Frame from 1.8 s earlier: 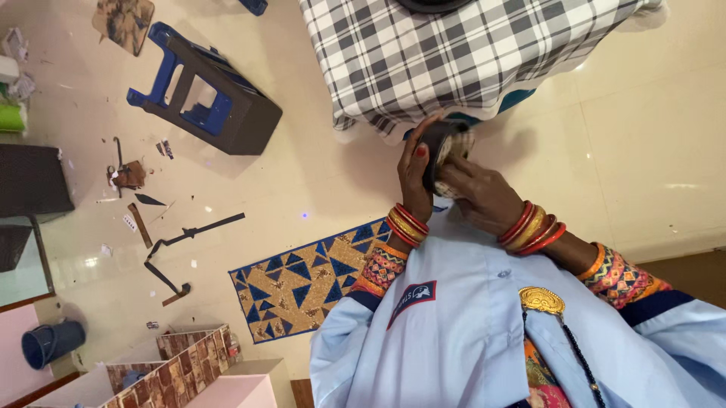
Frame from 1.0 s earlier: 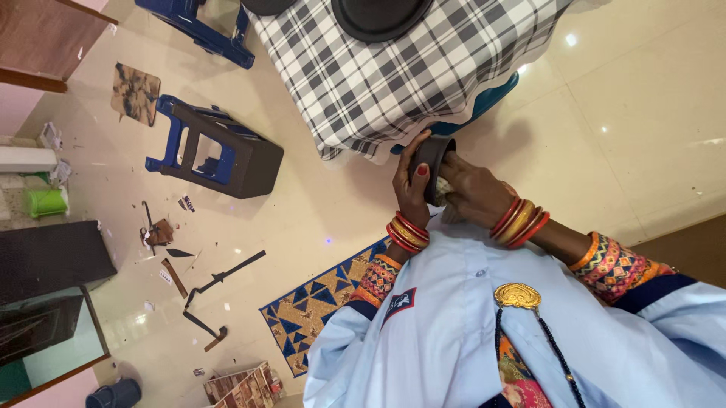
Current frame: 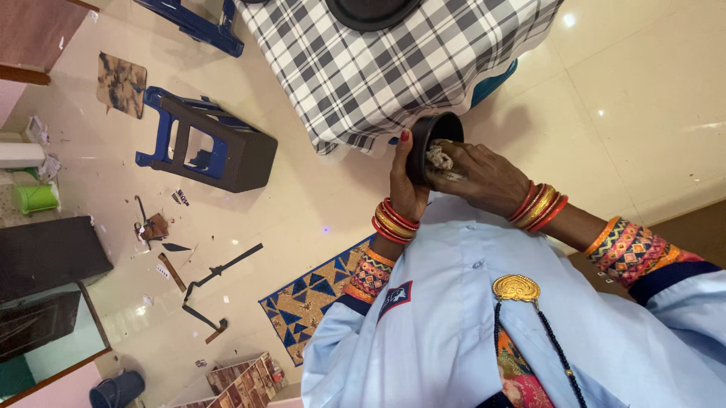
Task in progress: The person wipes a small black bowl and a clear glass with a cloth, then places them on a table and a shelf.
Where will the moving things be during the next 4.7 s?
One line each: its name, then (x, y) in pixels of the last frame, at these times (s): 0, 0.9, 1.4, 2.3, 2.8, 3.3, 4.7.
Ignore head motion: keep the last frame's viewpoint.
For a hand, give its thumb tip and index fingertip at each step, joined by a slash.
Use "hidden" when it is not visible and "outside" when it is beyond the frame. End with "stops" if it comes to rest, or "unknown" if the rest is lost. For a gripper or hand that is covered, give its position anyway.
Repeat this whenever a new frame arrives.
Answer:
small black bowl: (436, 147) (437, 151) (449, 171) (464, 149) (510, 153) (482, 177) (258, 198)
beige checked cloth: (440, 160) (460, 181) (489, 185) (493, 151) (467, 128) (571, 135) (243, 183)
left hand: (402, 131)/(428, 115) (436, 151)/(430, 110) (393, 135)/(429, 139) (458, 143)/(460, 160) (494, 171)/(493, 182) (475, 149)/(475, 159) (255, 200)/(283, 194)
right hand: (453, 185)/(425, 174) (459, 189)/(444, 145) (477, 194)/(461, 162) (485, 104)/(472, 90) (497, 103)/(464, 97) (484, 139)/(481, 122) (239, 181)/(239, 174)

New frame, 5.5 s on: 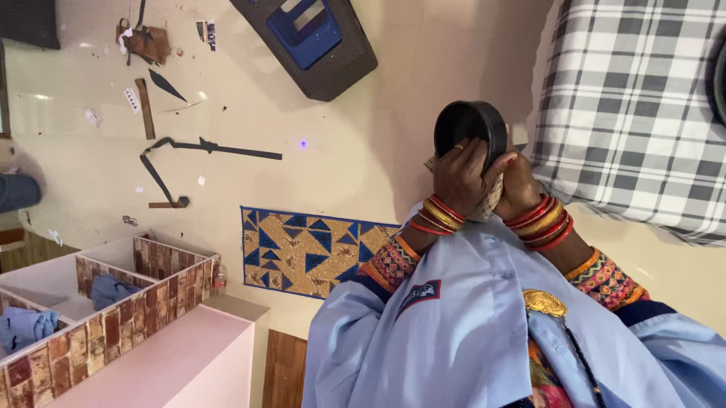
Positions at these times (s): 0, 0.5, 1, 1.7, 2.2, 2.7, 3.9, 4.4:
small black bowl: (470, 133) (525, 85) (590, 30) outside outside outside outside outside
beige checked cloth: (488, 197) (541, 38) (556, 99) (664, 30) outside outside (581, 263) (496, 349)
left hand: (512, 156)/(488, 147) (500, 51)/(515, 74) outside/(554, 22) (546, 12)/(547, 18) outside outside (488, 232)/(505, 233) (512, 357)/(517, 348)
right hand: (503, 143)/(474, 138) (555, 47)/(561, 21) (600, 56)/(583, 40) (642, 15)/outside outside outside (582, 246)/(618, 255) (487, 376)/(495, 366)

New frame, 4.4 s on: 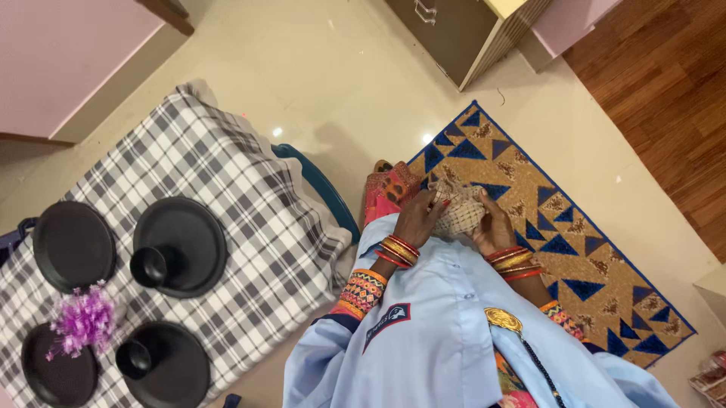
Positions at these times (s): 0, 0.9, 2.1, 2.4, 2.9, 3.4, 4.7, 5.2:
small black bowl: hidden outside outside outside (172, 75) (142, 79) outside outside
beige checked cloth: (457, 210) (326, 57) outside outside (233, 21) (175, 62) outside outside
left hand: (448, 204)/(441, 197) (286, 55)/(291, 57) outside outside/(236, 2) (215, 125)/(206, 110) (165, 92)/(161, 89) outside outside
right hand: (486, 190)/(472, 187) (348, 14)/(348, 18) outside outside (198, 4)/(187, 14) (228, 59)/(193, 72) outside outside

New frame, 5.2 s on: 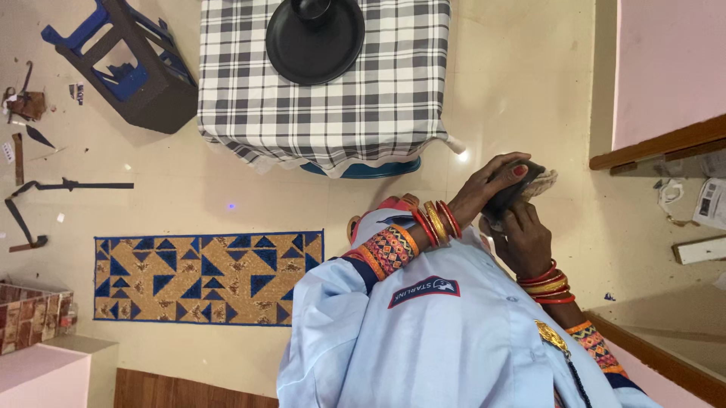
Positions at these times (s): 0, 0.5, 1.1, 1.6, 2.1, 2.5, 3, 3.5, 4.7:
small black bowl: (512, 190) (513, 174) (615, 73) outside outside outside outside outside outside
beige checked cloth: (538, 185) (536, 176) (618, 125) (591, 24) outside outside outside outside outside
left hand: (520, 169)/(527, 155) (512, 154)/(521, 146) (626, 73)/(624, 46) outside outside outside outside outside outside
right hand: (492, 222)/(502, 206) (509, 217)/(503, 193) (608, 128)/(616, 98) (599, 3)/outside outside outside outside outside outside

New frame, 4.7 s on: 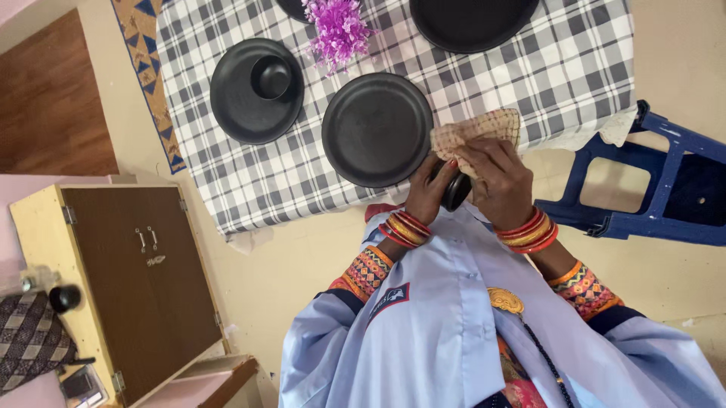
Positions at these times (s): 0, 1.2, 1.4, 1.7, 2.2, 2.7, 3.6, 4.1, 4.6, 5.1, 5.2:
small black bowl: (456, 187) (438, 159) (454, 165) (455, 164) (440, 150) (460, 177) (423, 149) (405, 128) (459, 40) (447, 12) (448, 15)
beige checked cloth: (476, 136) (465, 181) (461, 126) (478, 140) (478, 143) (464, 212) (449, 169) (430, 174) (471, 100) (452, 79) (454, 81)
left hand: (457, 166)/(456, 158) (427, 174)/(409, 142) (447, 171)/(431, 142) (447, 169)/(439, 139) (416, 152)/(413, 142) (441, 160)/(431, 148) (402, 135)/(408, 119) (376, 122)/(371, 106) (377, 143)/(365, 126) (368, 149)/(363, 140) (371, 147)/(367, 137)
right hand: (479, 167)/(464, 147) (457, 156)/(460, 142) (474, 146)/(462, 133) (477, 146)/(477, 131) (489, 152)/(481, 129) (482, 138)/(455, 148) (454, 113)/(431, 123) (431, 142)/(438, 139) (478, 54)/(478, 59) (462, 21)/(459, 28) (463, 24)/(461, 33)

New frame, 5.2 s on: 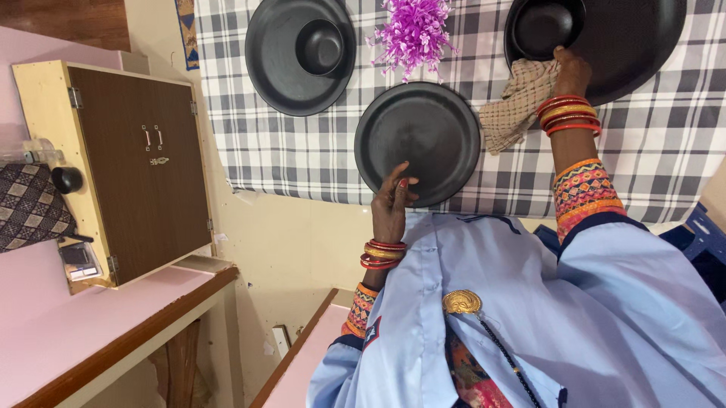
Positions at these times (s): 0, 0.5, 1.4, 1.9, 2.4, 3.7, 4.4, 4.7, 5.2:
small black bowl: (67, 179) (67, 179) (67, 179) (67, 179) (67, 179) (64, 176) (68, 230) (72, 269) (108, 305)
beige checked cloth: (517, 105) (522, 104) (265, 251) (184, 292) (116, 274) (99, 189) (47, 216) (78, 245) (138, 278)
left hand: (403, 181)/(403, 163) (407, 187)/(409, 171) (270, 257)/(282, 238) (175, 308)/(175, 300) (100, 287)/(112, 278) (83, 179)/(84, 178) (61, 225)/(77, 229) (85, 267)/(90, 269) (118, 306)/(122, 300)
right hand: (558, 46)/(550, 54) (558, 44)/(551, 52) (248, 264)/(230, 242) (193, 279)/(186, 270) (124, 265)/(128, 261) (91, 185)/(102, 183) (50, 228)/(57, 224) (83, 265)/(87, 251) (145, 299)/(147, 279)

